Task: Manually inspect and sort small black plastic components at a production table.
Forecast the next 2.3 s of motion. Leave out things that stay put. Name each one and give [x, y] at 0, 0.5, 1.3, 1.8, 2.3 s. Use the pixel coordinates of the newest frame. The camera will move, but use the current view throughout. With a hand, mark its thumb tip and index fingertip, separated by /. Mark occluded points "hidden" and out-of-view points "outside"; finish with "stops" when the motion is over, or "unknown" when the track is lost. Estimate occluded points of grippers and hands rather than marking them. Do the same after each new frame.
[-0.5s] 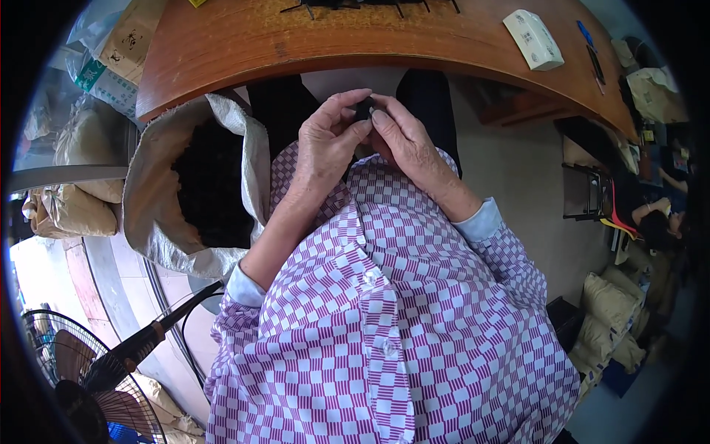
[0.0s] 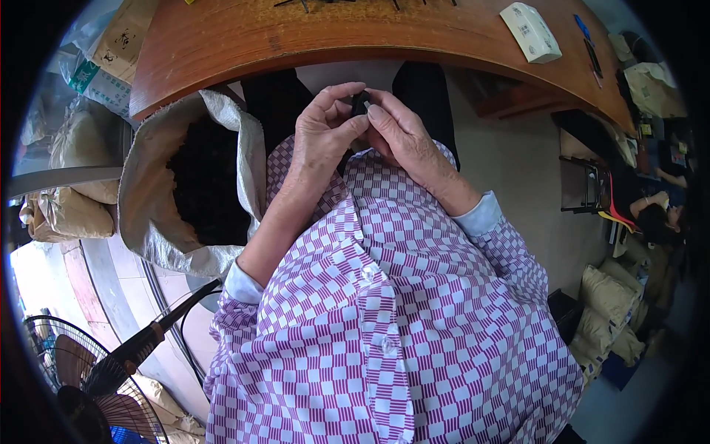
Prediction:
small black plastic component: [361, 103] [363, 103] [356, 100] [359, 112] [364, 125]
thin metal pick tool: hidden hidden hidden [393, 96] [386, 110]
left hand: [368, 117]/[364, 88] [368, 119]/[369, 89] [356, 114]/[353, 85] [351, 113]/[358, 89] [368, 140]/[374, 108]
right hand: [375, 106]/[358, 94] [374, 108]/[360, 94] [373, 111]/[363, 101] [381, 102]/[376, 100] [369, 120]/[364, 123]

